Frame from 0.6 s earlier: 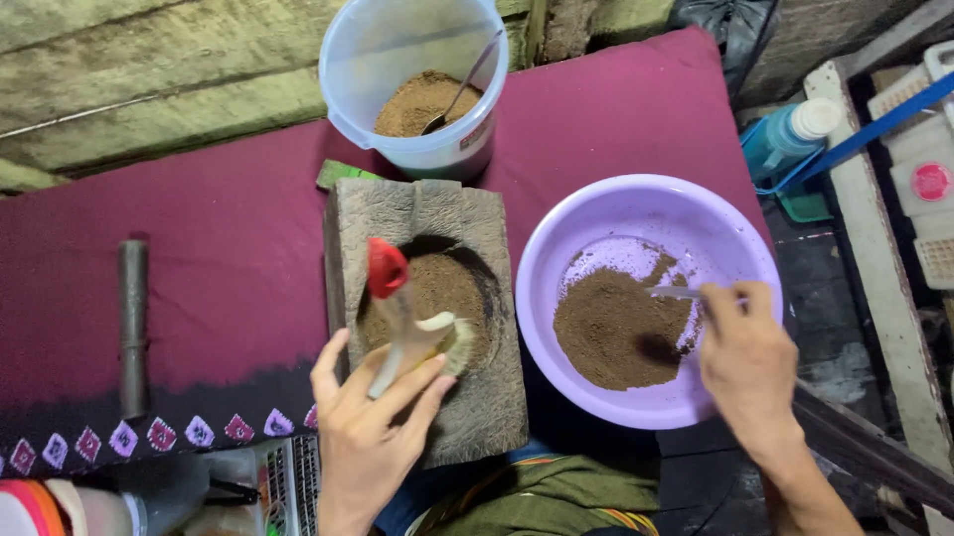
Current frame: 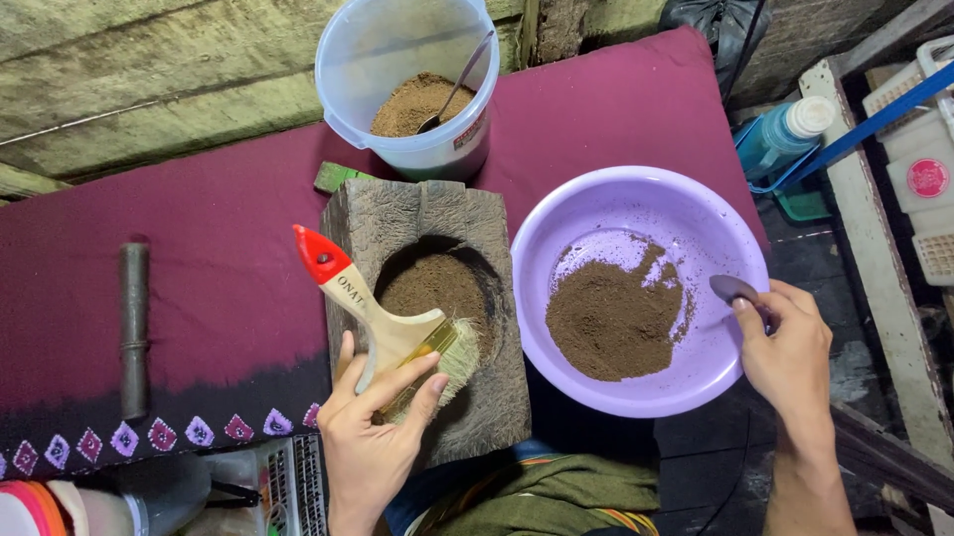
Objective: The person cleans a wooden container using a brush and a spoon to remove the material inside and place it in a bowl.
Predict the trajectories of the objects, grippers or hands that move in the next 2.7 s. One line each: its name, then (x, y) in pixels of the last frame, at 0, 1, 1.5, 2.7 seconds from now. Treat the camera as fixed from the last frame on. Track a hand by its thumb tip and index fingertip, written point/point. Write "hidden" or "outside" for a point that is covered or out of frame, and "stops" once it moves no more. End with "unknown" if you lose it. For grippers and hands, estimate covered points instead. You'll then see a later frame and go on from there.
paintbrush with red-tipped handle: (391, 325) (350, 332) (272, 344) (194, 424)
metal spoon: (742, 296) (693, 262) (424, 271) (411, 262)
wooden block mortar: (428, 316) (428, 316) (419, 322) (401, 324)
left hand: (438, 376)/(431, 353) (420, 375)/(399, 353) (376, 361)/(340, 338) (315, 381)/(272, 370)
right hand: (742, 306)/(743, 300) (728, 283)/(701, 264) (472, 272)/(440, 253) (415, 267)/(426, 261)

